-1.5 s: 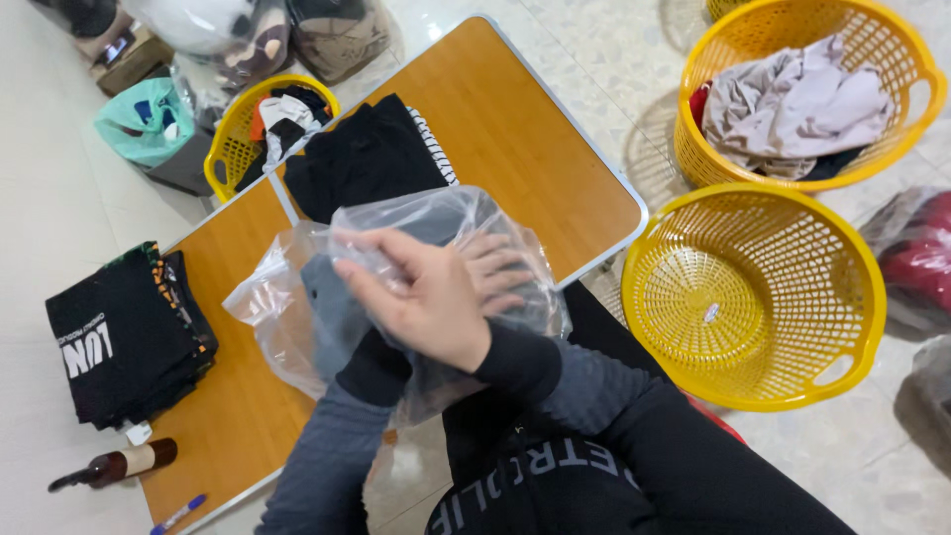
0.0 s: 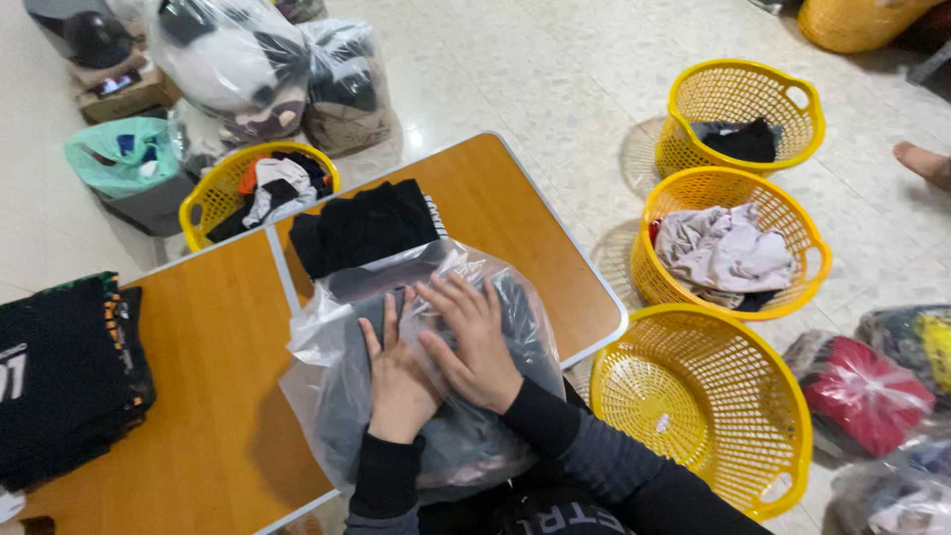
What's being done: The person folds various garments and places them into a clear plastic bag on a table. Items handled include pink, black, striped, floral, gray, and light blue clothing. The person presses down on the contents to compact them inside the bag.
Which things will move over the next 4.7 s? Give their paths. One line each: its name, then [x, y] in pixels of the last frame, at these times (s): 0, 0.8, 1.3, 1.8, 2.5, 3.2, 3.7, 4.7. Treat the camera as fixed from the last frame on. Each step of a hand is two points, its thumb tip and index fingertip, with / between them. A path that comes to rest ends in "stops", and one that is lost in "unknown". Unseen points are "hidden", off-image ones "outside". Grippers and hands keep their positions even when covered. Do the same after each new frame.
clear plastic bag of folded clothes: [423, 372] [427, 377] [430, 376] [435, 378] [433, 387] [444, 373] [429, 356] [428, 340]
left hand: [449, 351]/[438, 303] [447, 352]/[439, 306] [445, 354]/[436, 307] [447, 354]/[439, 309] [464, 360]/[437, 303] [472, 354]/[436, 301] [450, 328]/[403, 293] [446, 294]/[428, 276]

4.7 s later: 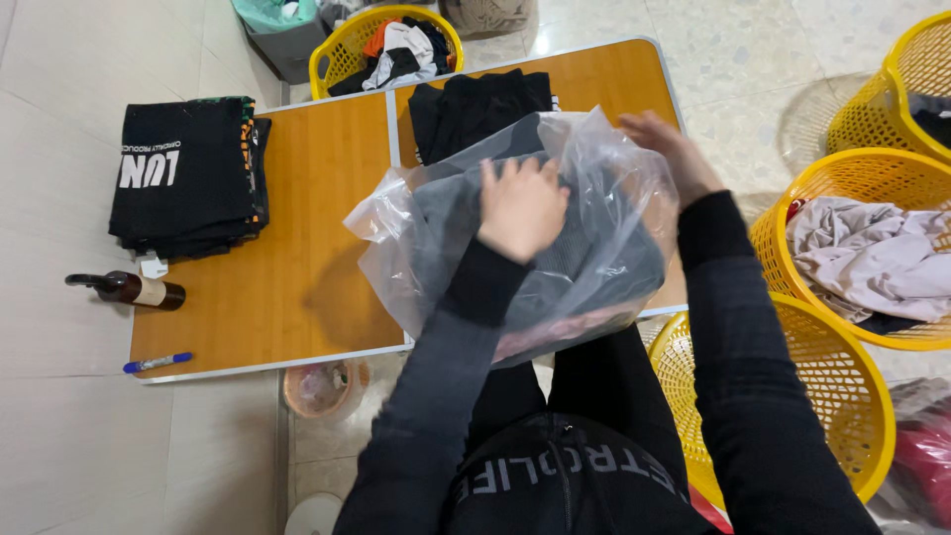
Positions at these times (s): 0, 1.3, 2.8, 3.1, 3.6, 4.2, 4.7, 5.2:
clear plastic bag of folded clothes: [528, 241] [523, 258] [505, 271] [511, 268] [517, 274] [510, 280] [522, 283] [528, 283]
left hand: [562, 199]/[548, 176] [560, 206]/[560, 188] [441, 215]/[408, 176] [504, 227]/[472, 183] [525, 256]/[492, 201] [530, 254]/[475, 198] [548, 253]/[505, 197] [548, 250]/[508, 195]
right hand: [654, 118]/[625, 124] [627, 135]/[604, 157] [473, 249]/[470, 212] [483, 255]/[479, 216] [533, 228]/[537, 214] [495, 228]/[486, 200] [501, 228]/[493, 193] [503, 228]/[495, 195]

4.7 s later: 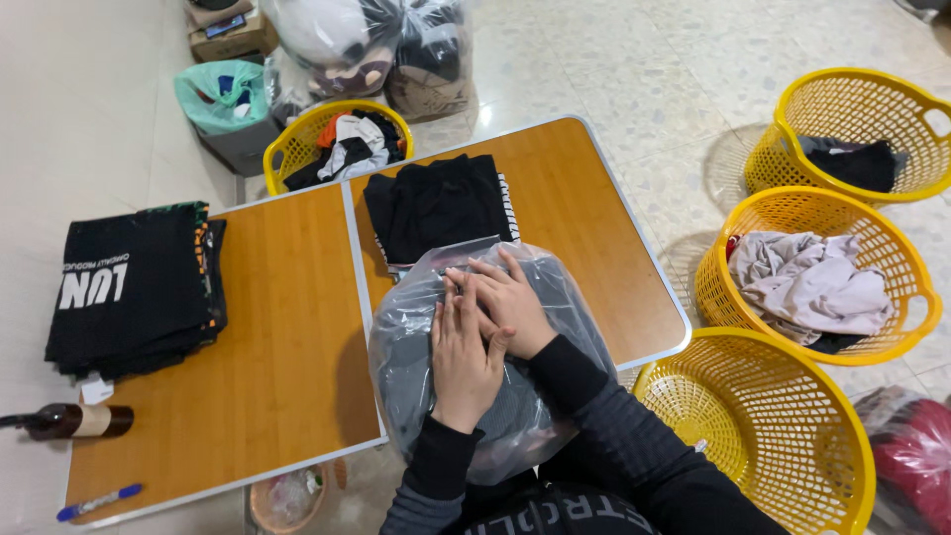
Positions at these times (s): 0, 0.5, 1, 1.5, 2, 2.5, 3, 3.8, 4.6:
clear plastic bag of folded clothes: [490, 360] [495, 360] [498, 360] [500, 346] [517, 341] [518, 338] [522, 343] [489, 356] [478, 349]
black shorts with white number 8: [435, 204] [435, 204] [435, 204] [447, 199] [450, 207] [455, 203] [454, 203] [339, 274] [300, 387]
stack of folded pink, striped and light blue clothes: [507, 205] [507, 205] [507, 205] [507, 205] [526, 205] [535, 198] [532, 197] [401, 242] [251, 509]
left hand: [512, 330]/[464, 279] [511, 328]/[465, 277] [435, 259]/[403, 211] [454, 240]/[450, 196] [454, 253]/[466, 199] [459, 249]/[475, 208] [461, 244]/[478, 212] [386, 301]/[371, 270] [374, 384]/[347, 354]
right hand: [462, 307]/[451, 273] [464, 306]/[453, 275] [460, 317]/[451, 285] [465, 313]/[459, 285] [471, 313]/[465, 286] [473, 311]/[470, 284] [481, 312]/[475, 286] [462, 310]/[458, 285] [459, 300]/[454, 278]

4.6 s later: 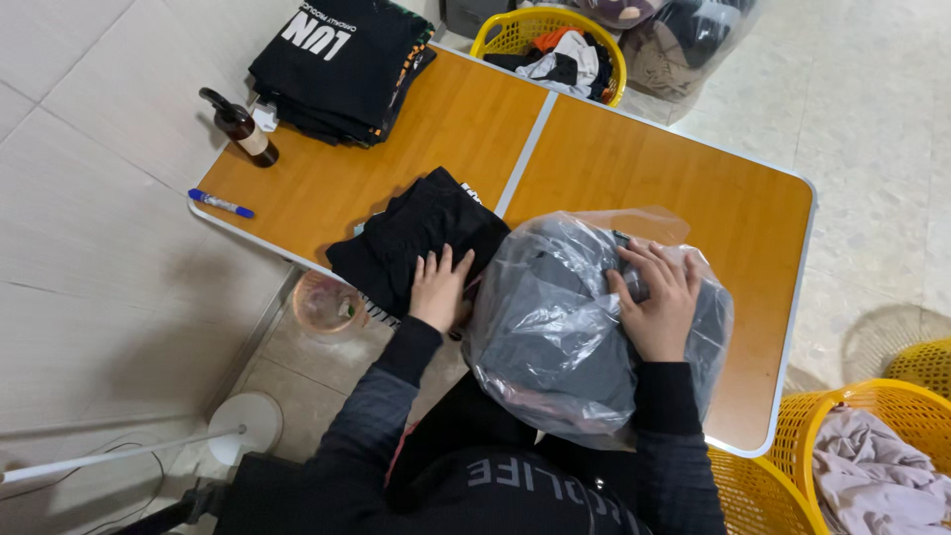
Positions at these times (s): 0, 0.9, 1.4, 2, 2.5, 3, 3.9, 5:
clear plastic bag of folded clothes: [594, 324] [601, 322] [601, 320] [604, 310] [617, 307] [611, 307] [611, 313] [637, 315]
stack of folded pink, striped and light blue clothes: [386, 305] [449, 269] stops
left hand: [469, 284]/[467, 245] [422, 228]/[382, 208] [477, 290]/[440, 234] [460, 272]/[443, 239] [427, 241]/[433, 240] [463, 269]/[449, 240] [467, 275]/[447, 247] [412, 244]/[411, 244]
right hand: [611, 274]/[623, 253] [615, 273]/[627, 253] [614, 272]/[628, 252] [660, 259]/[687, 230] [721, 279]/[772, 244] [710, 291]/[743, 266] [698, 297]/[738, 276] [462, 244]/[450, 223]

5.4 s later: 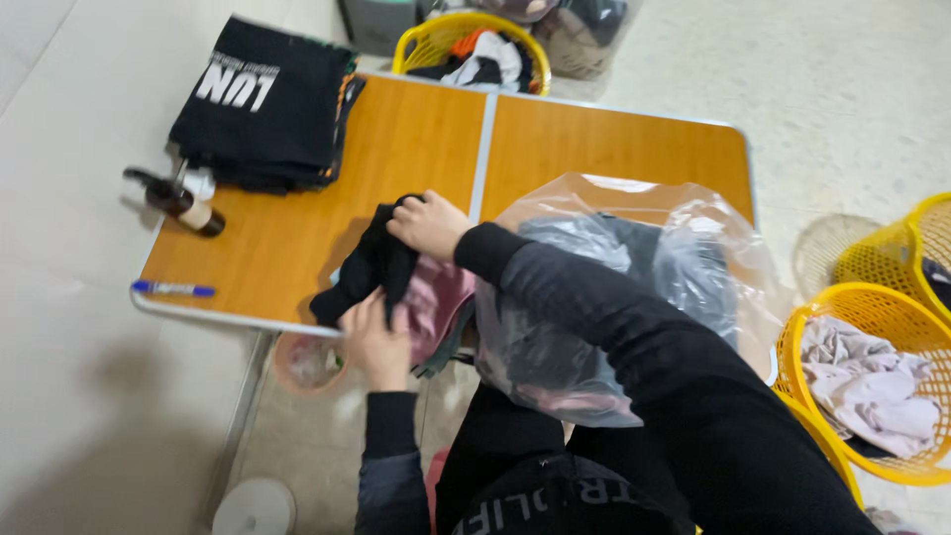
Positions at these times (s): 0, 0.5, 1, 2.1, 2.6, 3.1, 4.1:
clear plastic bag of folded clothes: [632, 297] [632, 297] [632, 297] [632, 297] [632, 297] [632, 297] [632, 332]
black shorts with white number 8: [374, 265] [458, 187] [662, 366] [753, 186] [660, 257] [645, 282] [619, 289]
left hand: [399, 306]/[380, 285] [395, 185]/[391, 150] [643, 264]/[665, 273] [688, 138]/[728, 109] [570, 297]/[608, 291] [652, 382]/[686, 308] [657, 369]/[694, 325]
right hand: [407, 233]/[401, 228] [532, 131]/[508, 97] [674, 289]/[657, 288] [830, 163]/[807, 141] [736, 322]/[700, 293] [716, 371]/[698, 346] [797, 344]/[829, 286]

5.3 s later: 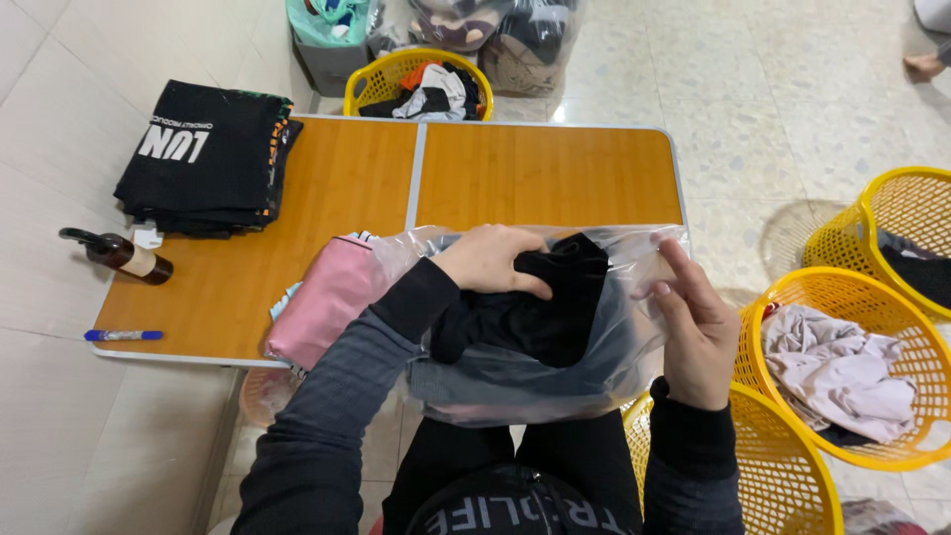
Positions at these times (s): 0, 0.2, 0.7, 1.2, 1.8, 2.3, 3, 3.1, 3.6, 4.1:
clear plastic bag of folded clothes: [535, 330] [533, 332] [512, 316] [520, 313] [505, 309] [520, 312] stops
black shorts with white number 8: [528, 302] [522, 299] [517, 294] [515, 295] [512, 301] [514, 283] [506, 280] [505, 278] [500, 276] [531, 284]
left hand: [546, 293]/[541, 254] [546, 267]/[542, 241] [480, 293]/[466, 273] [417, 348]/[408, 347] [418, 361]/[405, 364] [458, 270]/[441, 245] [449, 267]/[430, 238] [444, 269]/[423, 237] [461, 281]/[426, 248] [500, 269]/[473, 253]
right hand: [661, 293]/[669, 244] [661, 288]/[673, 240] [611, 320]/[611, 302] [446, 361]/[439, 315] [456, 391]/[456, 370] [476, 326]/[475, 307] [514, 288]/[513, 263] [512, 283]/[514, 259] [508, 255]/[510, 217] [569, 269]/[583, 251]

